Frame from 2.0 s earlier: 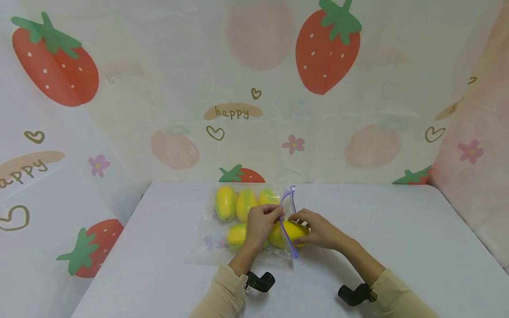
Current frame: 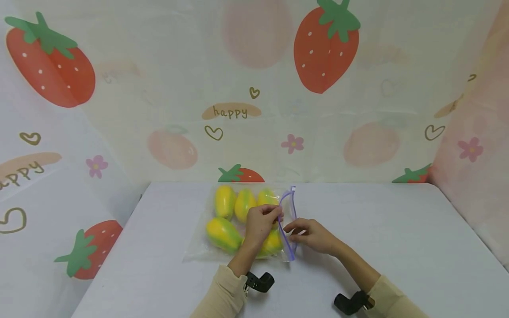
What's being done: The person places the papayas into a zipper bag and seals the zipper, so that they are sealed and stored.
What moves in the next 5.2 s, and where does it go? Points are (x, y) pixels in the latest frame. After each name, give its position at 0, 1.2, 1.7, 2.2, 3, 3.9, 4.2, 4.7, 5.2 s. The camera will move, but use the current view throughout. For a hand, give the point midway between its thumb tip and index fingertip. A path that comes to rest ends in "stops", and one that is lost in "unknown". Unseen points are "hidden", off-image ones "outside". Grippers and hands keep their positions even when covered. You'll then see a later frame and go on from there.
left hand: (276, 205) (277, 205) (277, 205) (277, 206) (278, 207) (278, 210) (279, 211) (280, 199) (277, 178)
right hand: (282, 229) (294, 213) (295, 200) (295, 190) (287, 189) (285, 185) (284, 185) (284, 182) (284, 180)

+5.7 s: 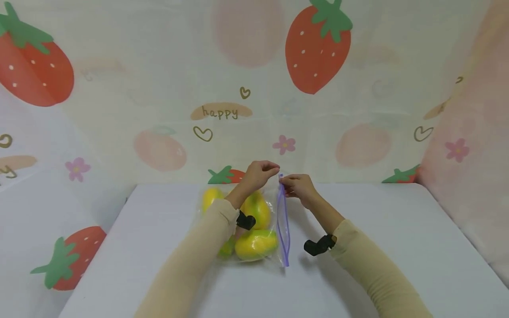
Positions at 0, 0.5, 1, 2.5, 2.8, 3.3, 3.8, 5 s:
right hand: (275, 180) (274, 179) (274, 179) (274, 189) (276, 200) (279, 235) (279, 236) (283, 261)

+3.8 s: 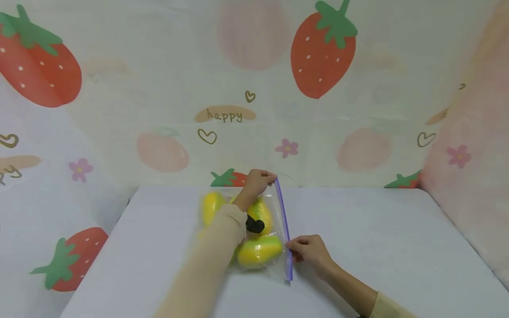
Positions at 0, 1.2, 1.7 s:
right hand: (282, 239) (286, 264) (289, 266)

